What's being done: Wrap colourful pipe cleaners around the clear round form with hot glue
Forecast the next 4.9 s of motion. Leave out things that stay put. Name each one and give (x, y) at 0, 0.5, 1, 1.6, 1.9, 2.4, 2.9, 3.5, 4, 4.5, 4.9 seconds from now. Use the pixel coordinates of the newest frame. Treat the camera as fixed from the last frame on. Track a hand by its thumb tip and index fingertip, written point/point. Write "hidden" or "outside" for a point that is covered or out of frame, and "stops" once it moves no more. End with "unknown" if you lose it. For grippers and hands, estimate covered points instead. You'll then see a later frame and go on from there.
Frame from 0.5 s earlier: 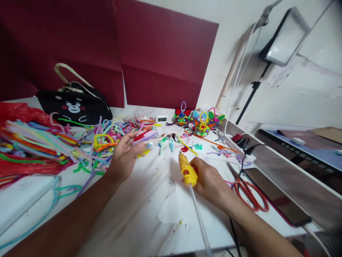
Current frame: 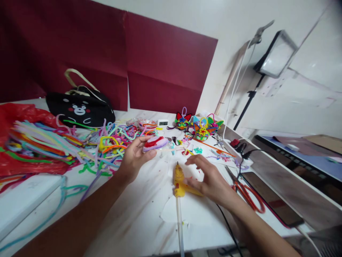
clear round form with red and lilac wrapping: (155, 144) (161, 151) (164, 154) (167, 159) (169, 162) (170, 164) (171, 161) (169, 159) (167, 157) stops
cream pipe cleaner: (174, 150) (176, 159) (178, 159) (179, 166) (180, 169) (180, 173) (179, 171) (178, 167) (179, 165) (176, 165) (175, 165)
left hand: (157, 150)/(152, 139) (166, 159)/(159, 146) (168, 163)/(162, 148) (167, 169)/(168, 152) (168, 172)/(170, 155) (166, 175)/(171, 156) (165, 172)/(168, 153) (175, 171)/(168, 151) (171, 169)/(165, 150) (170, 167)/(163, 148) (169, 168)/(163, 148)
right hand: (185, 179)/(184, 166) (177, 159)/(178, 162) (177, 158)/(180, 161) (178, 166)/(185, 161) (181, 170)/(184, 159) (182, 173)/(178, 163) (181, 170)/(178, 158) (174, 170)/(178, 157) (176, 167)/(179, 160) (177, 167)/(181, 170) (177, 167)/(180, 171)

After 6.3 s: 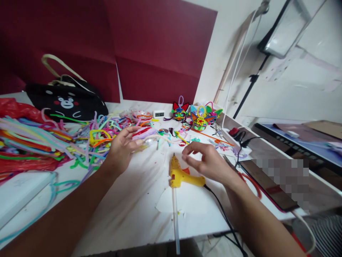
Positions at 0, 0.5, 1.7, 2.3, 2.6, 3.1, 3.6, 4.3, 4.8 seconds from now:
yellow hot glue gun: (177, 175) (176, 174) (184, 152) (183, 154) (183, 155) (183, 156) stops
left hand: (143, 141)/(139, 130) (137, 136)/(134, 132) (151, 147)/(139, 129) (151, 148)/(139, 129) (152, 149)/(140, 129) stops
right hand: (184, 156)/(182, 156) (189, 182)/(183, 172) (186, 165)/(185, 164) (185, 166)/(183, 167) (185, 168)/(183, 167) (185, 169)/(180, 168) (183, 169)/(175, 166) (186, 173)/(187, 172) (186, 170)/(188, 170)

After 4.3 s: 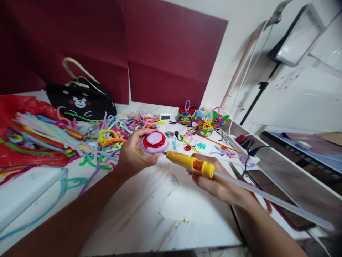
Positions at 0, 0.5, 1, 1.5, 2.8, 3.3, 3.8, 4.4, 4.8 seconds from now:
yellow hot glue gun: (191, 163) (192, 163) (194, 160) (194, 160) (197, 158) (199, 155) stops
right hand: (194, 178)/(194, 178) (194, 176)/(196, 176) (196, 172)/(196, 174) (195, 173)/(194, 174) (197, 171)/(196, 173) (199, 168)/(197, 168) stops

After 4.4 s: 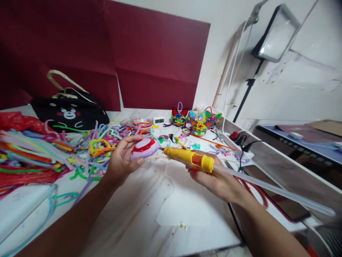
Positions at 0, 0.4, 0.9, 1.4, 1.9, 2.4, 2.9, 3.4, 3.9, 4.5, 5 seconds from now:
yellow hot glue gun: (190, 158) (190, 157) (189, 160) (188, 163) (188, 163) (190, 159) (191, 157) (179, 168) (173, 182) (174, 185) (174, 185)
clear round form with red and lilac wrapping: (145, 148) (144, 149) (144, 148) (145, 149) (146, 149) (145, 149) (145, 149) (136, 144) (140, 147) (153, 157) (157, 160)
cream pipe cleaner: hidden hidden hidden hidden hidden hidden hidden (152, 158) (154, 159) (173, 165) (176, 164)
left hand: (144, 159)/(140, 139) (144, 159)/(139, 140) (144, 159)/(140, 140) (145, 159)/(140, 140) (146, 160)/(141, 141) (146, 159)/(140, 141) (145, 160)/(141, 141) (135, 155)/(133, 135) (137, 158)/(137, 138) (154, 170)/(150, 147) (158, 173)/(154, 149)
right hand: (192, 173)/(190, 173) (193, 171)/(191, 173) (191, 174)/(191, 175) (191, 177)/(192, 179) (191, 179)/(192, 180) (192, 174)/(192, 176) (193, 171)/(192, 173) (185, 177)/(183, 171) (169, 191)/(169, 168) (178, 162)/(180, 165) (175, 161)/(180, 164)

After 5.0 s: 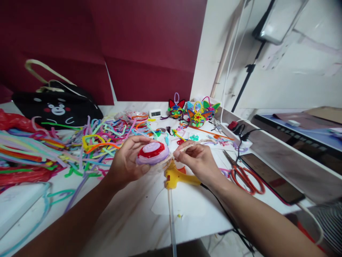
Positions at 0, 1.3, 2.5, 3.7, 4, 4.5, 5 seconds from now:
yellow hot glue gun: (173, 176) (173, 176) (173, 176) (173, 176) (170, 175) (169, 174) (156, 170)
clear round form with red and lilac wrapping: (152, 153) (154, 159) (156, 153) (136, 138) (135, 138) (136, 139) (140, 143)
cream pipe cleaner: (173, 156) (174, 153) (175, 152) (149, 132) (145, 122) (141, 120) (146, 126)
left hand: (154, 166)/(149, 142) (147, 169)/(151, 140) (166, 164)/(153, 144) (142, 144)/(134, 131) (137, 141)/(132, 132) (134, 141)/(131, 133) (138, 143)/(136, 133)
right hand: (172, 153)/(176, 156) (170, 164)/(171, 155) (163, 161)/(173, 153) (179, 180)/(178, 171) (186, 183)/(180, 171) (187, 180)/(178, 169) (174, 184)/(168, 170)

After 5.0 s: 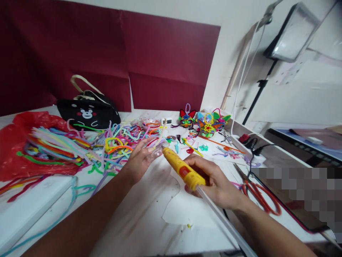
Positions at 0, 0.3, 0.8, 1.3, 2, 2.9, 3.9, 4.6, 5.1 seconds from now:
yellow hot glue gun: (183, 171) (182, 170) (185, 172) (188, 168) (189, 171) (187, 176) (192, 168) (188, 176) (183, 186)
right hand: (188, 188)/(183, 175) (185, 190)/(182, 177) (183, 194)/(181, 182) (186, 188)/(186, 177) (185, 192)/(185, 182) (180, 198)/(182, 184) (187, 190)/(188, 178) (181, 198)/(185, 185) (180, 206)/(183, 192)

